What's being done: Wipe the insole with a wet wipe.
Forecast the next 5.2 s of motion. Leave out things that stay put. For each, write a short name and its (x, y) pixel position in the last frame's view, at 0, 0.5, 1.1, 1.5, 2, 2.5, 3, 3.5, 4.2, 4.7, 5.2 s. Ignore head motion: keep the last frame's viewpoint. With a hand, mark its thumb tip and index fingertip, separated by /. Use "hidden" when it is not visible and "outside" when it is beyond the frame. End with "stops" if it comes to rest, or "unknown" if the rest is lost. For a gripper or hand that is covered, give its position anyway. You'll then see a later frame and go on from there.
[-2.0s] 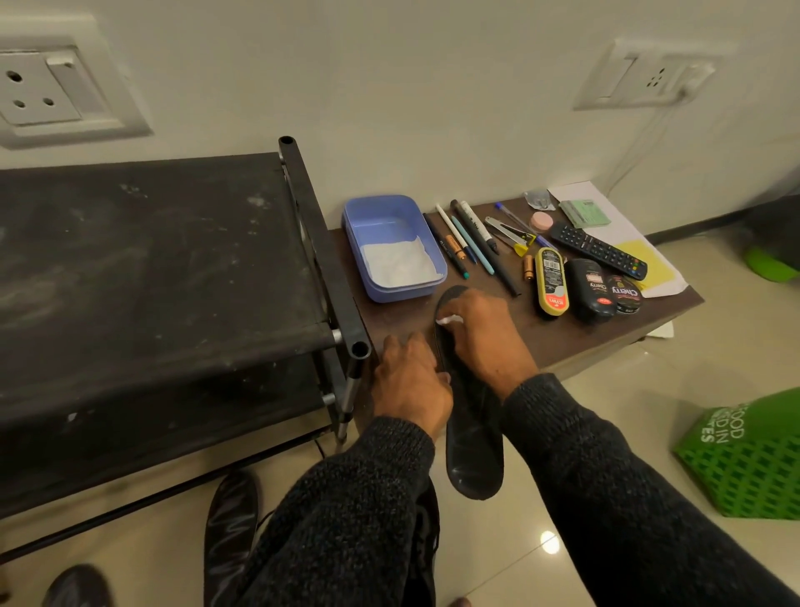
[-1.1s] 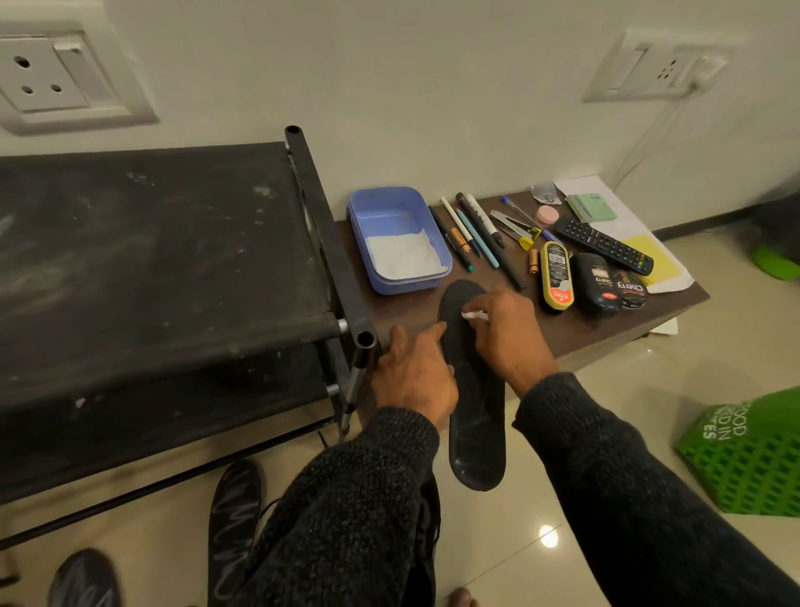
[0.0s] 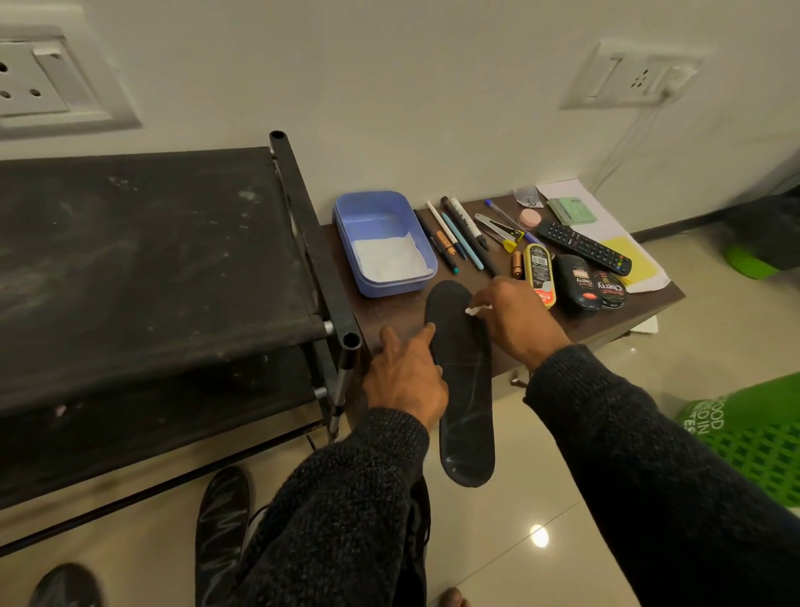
white wet wipe: (478, 309) (488, 368) (469, 319) (465, 370) (486, 325) (485, 383) (479, 342) (465, 364) (454, 388) (438, 358) (476, 364)
plain black insole: (464, 383) (463, 384) (469, 380) (466, 382) (471, 368) (469, 365) (468, 367) (466, 373) (459, 363) (455, 368) (462, 371)
left hand: (439, 365)/(431, 317) (439, 365)/(430, 318) (443, 362)/(431, 316) (442, 363)/(432, 317) (446, 351)/(433, 311) (446, 352)/(433, 312) (437, 351)/(433, 312) (424, 342)/(436, 310) (411, 341)/(434, 310) (417, 344)/(434, 309) (420, 343)/(431, 304)
right hand: (482, 313)/(469, 303) (489, 372)/(477, 357) (474, 325)/(464, 310) (466, 382)/(454, 364) (493, 326)/(479, 315) (488, 389)/(476, 375) (484, 347)/(469, 336) (471, 368)/(455, 360) (462, 396)/(446, 387) (452, 366)/(433, 359) (472, 364)/(468, 356)

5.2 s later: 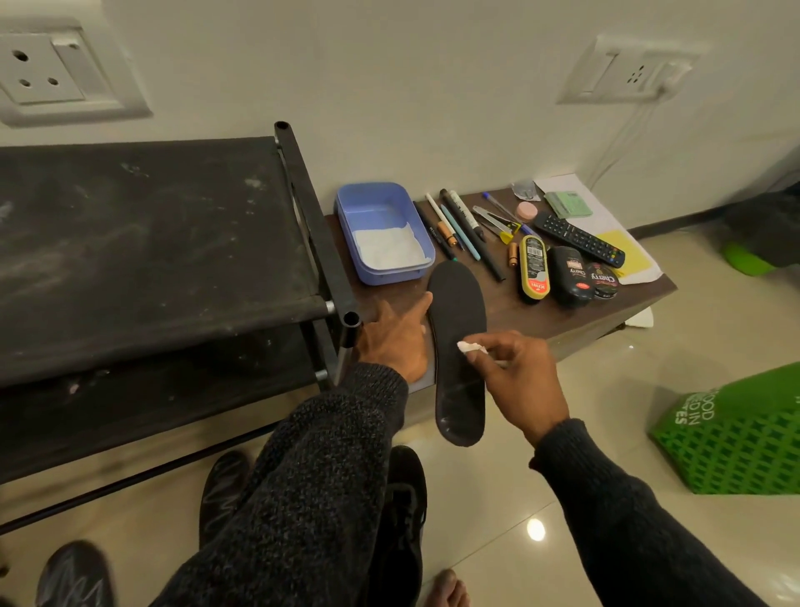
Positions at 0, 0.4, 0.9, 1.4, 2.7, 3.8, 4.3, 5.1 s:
white wet wipe: (471, 348) (463, 314) (468, 320) (466, 320) (425, 354) (400, 361) (423, 387) (412, 391)
plain black insole: (458, 355) (441, 347) (443, 341) (444, 329) (444, 322) stops
left hand: (418, 328)/(428, 292) (459, 449)/(393, 336) (444, 432)/(397, 359) (432, 396)/(402, 352) (439, 401)/(397, 364) (429, 406)/(392, 361) (438, 397)/(394, 360) (435, 403)/(395, 361)
right hand: (467, 348)/(463, 340) (466, 314)/(463, 304) (470, 320)/(466, 311) (466, 324)/(459, 313) (432, 358)/(423, 350) (417, 367)/(401, 359) (441, 383)/(420, 380) (435, 388)/(408, 392)

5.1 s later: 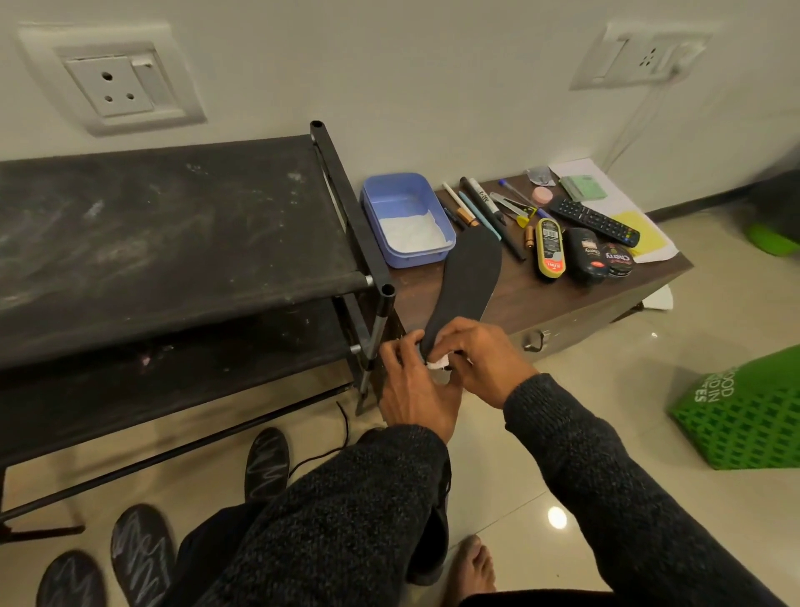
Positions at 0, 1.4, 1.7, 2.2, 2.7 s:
white wet wipe: (438, 362) (435, 359) (484, 320) (487, 344) (480, 348)
plain black insole: (461, 297) (464, 297) (466, 303) (468, 310) (473, 310)
left hand: (458, 372)/(421, 335) (455, 371)/(422, 333) (469, 374)/(423, 336) (422, 353)/(417, 354) (432, 361)/(432, 359)
right hand: (458, 359)/(434, 362) (445, 362)/(437, 355) (482, 325)/(486, 315) (487, 356)/(487, 347) (482, 358)/(479, 347)

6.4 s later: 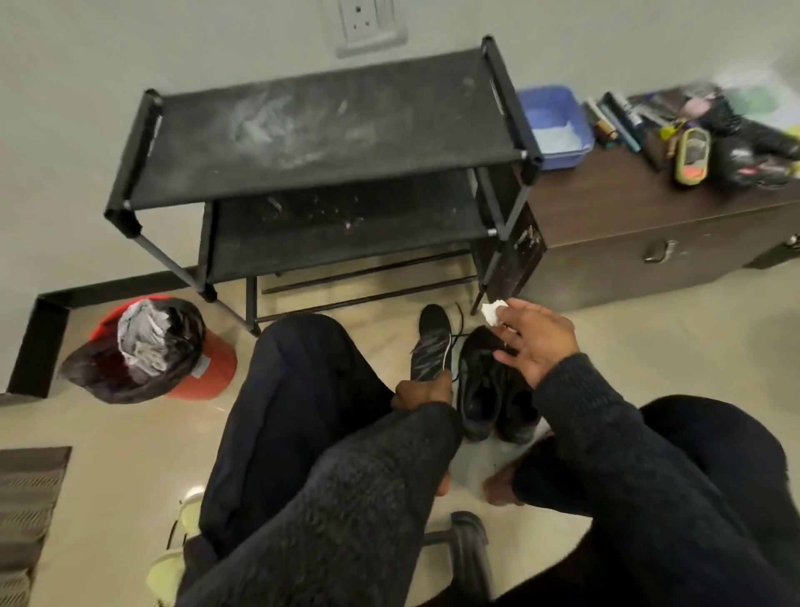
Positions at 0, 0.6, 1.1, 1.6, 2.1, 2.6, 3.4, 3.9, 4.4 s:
white wet wipe: (494, 312) (594, 330) (644, 284) (659, 193) (655, 173) (624, 160) (616, 167) (584, 189) (593, 177)
black insole with white scribbles: (429, 359) (510, 343) (586, 281) (582, 216) (598, 188) (594, 195) stops
left hand: (466, 374)/(425, 393) (488, 379)/(492, 369) (551, 313)/(560, 307) (558, 233)/(551, 228) (612, 225)/(578, 176) (587, 245)/(557, 202) (588, 247)/(562, 212) stops
right hand: (493, 316)/(499, 304) (592, 341)/(598, 313) (648, 292)/(660, 274) (657, 198)/(670, 194) (652, 174)/(666, 162) (626, 159)/(624, 150) (614, 164)/(615, 162) (588, 188)/(582, 184) (599, 176)/(593, 172)

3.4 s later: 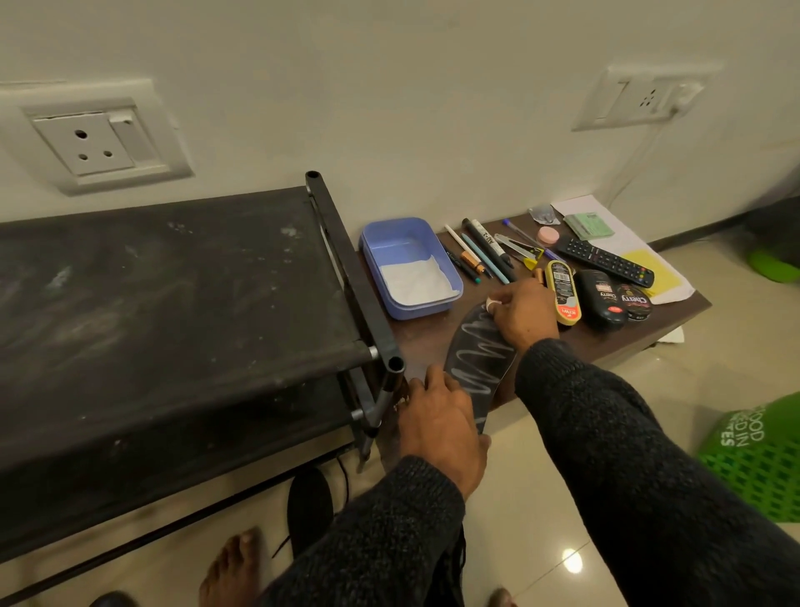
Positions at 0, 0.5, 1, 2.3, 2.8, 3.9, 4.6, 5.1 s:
white wet wipe: (492, 304) (464, 337) (472, 319) (510, 310) (513, 351) (498, 327) (516, 295) (513, 307)
black insole with white scribbles: (475, 364) (469, 370) (475, 367) (482, 370) (480, 373) (474, 381) (483, 368) (478, 374)
left hand: (485, 434)/(444, 379) (487, 435)/(448, 382) (486, 434)/(443, 379) (484, 436)/(443, 378) (488, 437)/(442, 377) (464, 465)/(430, 389) (474, 450)/(442, 374) (465, 462)/(435, 394)
right hand: (490, 302)/(490, 297) (469, 337)/(461, 330) (477, 319)/(470, 312) (520, 312)/(508, 303) (520, 354)/(510, 342) (513, 326)/(496, 320) (532, 298)/(513, 287) (520, 313)/(514, 308)

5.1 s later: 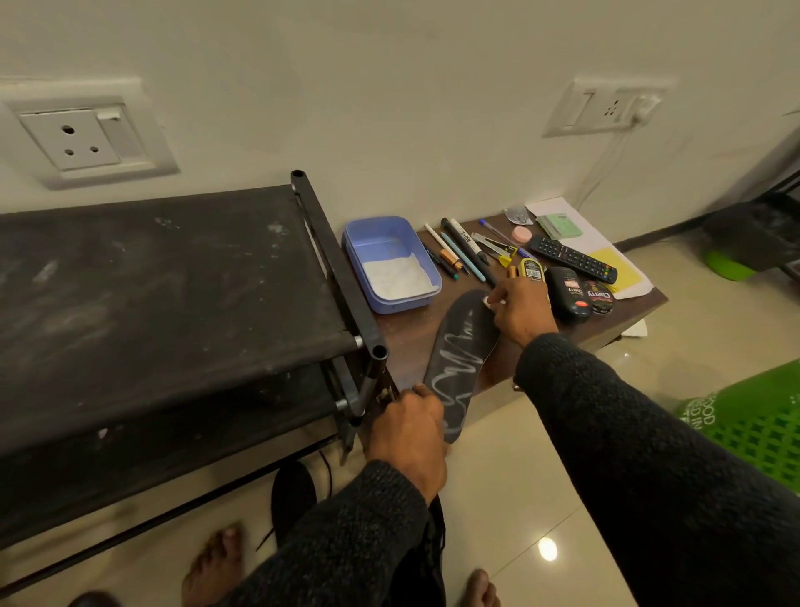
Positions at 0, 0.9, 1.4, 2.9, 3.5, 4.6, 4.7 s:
white wet wipe: (489, 302) (472, 298) (457, 336) (460, 312) (432, 346) (465, 351) (460, 362)
right hand: (496, 307)/(490, 302) (474, 297)/(468, 289) (466, 340)/(452, 333) (466, 313)/(459, 304) (443, 350)/(428, 344) (471, 355)/(461, 346) (465, 365)/(456, 356)

